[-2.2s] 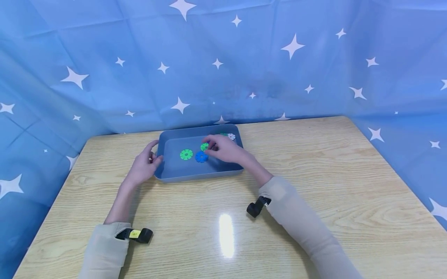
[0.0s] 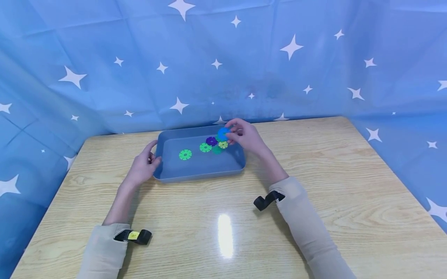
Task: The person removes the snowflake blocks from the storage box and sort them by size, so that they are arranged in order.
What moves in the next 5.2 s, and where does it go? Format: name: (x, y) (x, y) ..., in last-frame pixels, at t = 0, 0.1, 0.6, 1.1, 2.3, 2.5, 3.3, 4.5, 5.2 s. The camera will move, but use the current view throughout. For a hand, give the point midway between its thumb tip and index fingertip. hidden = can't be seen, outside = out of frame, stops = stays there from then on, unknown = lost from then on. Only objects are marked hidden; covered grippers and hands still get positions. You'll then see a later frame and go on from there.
blue snowflake block: (223, 135) (226, 134) (247, 130) (248, 138) stops
right hand: (231, 131) (234, 130) (254, 128) (255, 135) (251, 127) (246, 127) (218, 141) (188, 152) (188, 157)

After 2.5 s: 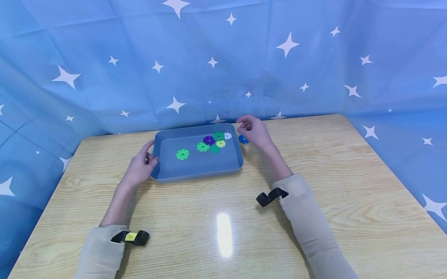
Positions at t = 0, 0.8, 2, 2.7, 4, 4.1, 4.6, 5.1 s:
light green snowflake block: (182, 154) (182, 154) (182, 154) (183, 156) (216, 138) (219, 136) (236, 130) (252, 130)
right hand: (243, 126) (215, 141) (185, 152) (185, 157) (221, 134) (225, 133) (242, 127) (258, 126)

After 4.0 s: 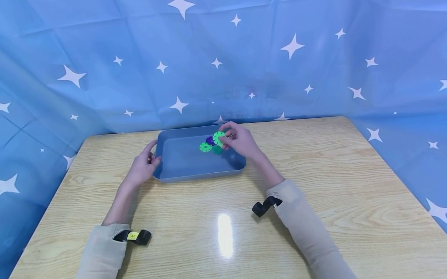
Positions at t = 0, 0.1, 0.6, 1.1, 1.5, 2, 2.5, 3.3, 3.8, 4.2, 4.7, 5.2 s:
light green snowflake block: (219, 139) (222, 137) (239, 131) (255, 131) (259, 134) (258, 137) stops
right hand: (224, 135) (228, 134) (245, 128) (261, 127) (266, 130) (266, 134) (266, 132) (252, 128) (234, 133) (221, 140) (211, 144) (208, 147)

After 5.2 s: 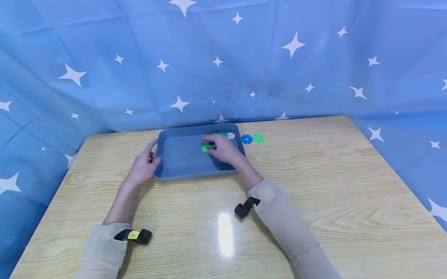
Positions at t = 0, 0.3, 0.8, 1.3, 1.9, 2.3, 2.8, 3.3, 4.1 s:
light green snowflake block: (207, 148) (207, 153) (206, 151) (219, 143) (237, 135) (255, 130) (268, 135) (273, 135) (270, 138)
right hand: (209, 146) (207, 154) (209, 149) (223, 140) (240, 132) (260, 126) (274, 131) (280, 132) (277, 131)

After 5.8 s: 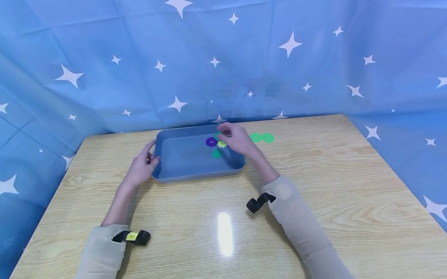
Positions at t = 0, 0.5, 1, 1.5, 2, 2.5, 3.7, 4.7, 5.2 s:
large dark green snowflake block: (219, 136) (219, 136) (215, 142) (215, 142) (222, 134) (245, 130) (280, 136) stops
right hand: (223, 132) (218, 134) (217, 140) (216, 139) (225, 130) (249, 126) (287, 132) (288, 130) (273, 127)

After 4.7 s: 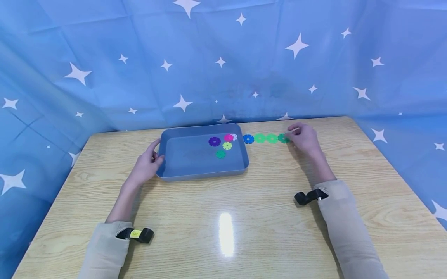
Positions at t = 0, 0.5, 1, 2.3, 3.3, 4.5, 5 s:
purple snowflake block: (214, 141) (214, 141) (214, 141) (214, 141) (218, 138) (270, 130) (293, 133)
right hand: (293, 131) (278, 128) (258, 129) (219, 137) (222, 135) (276, 126) (299, 128)

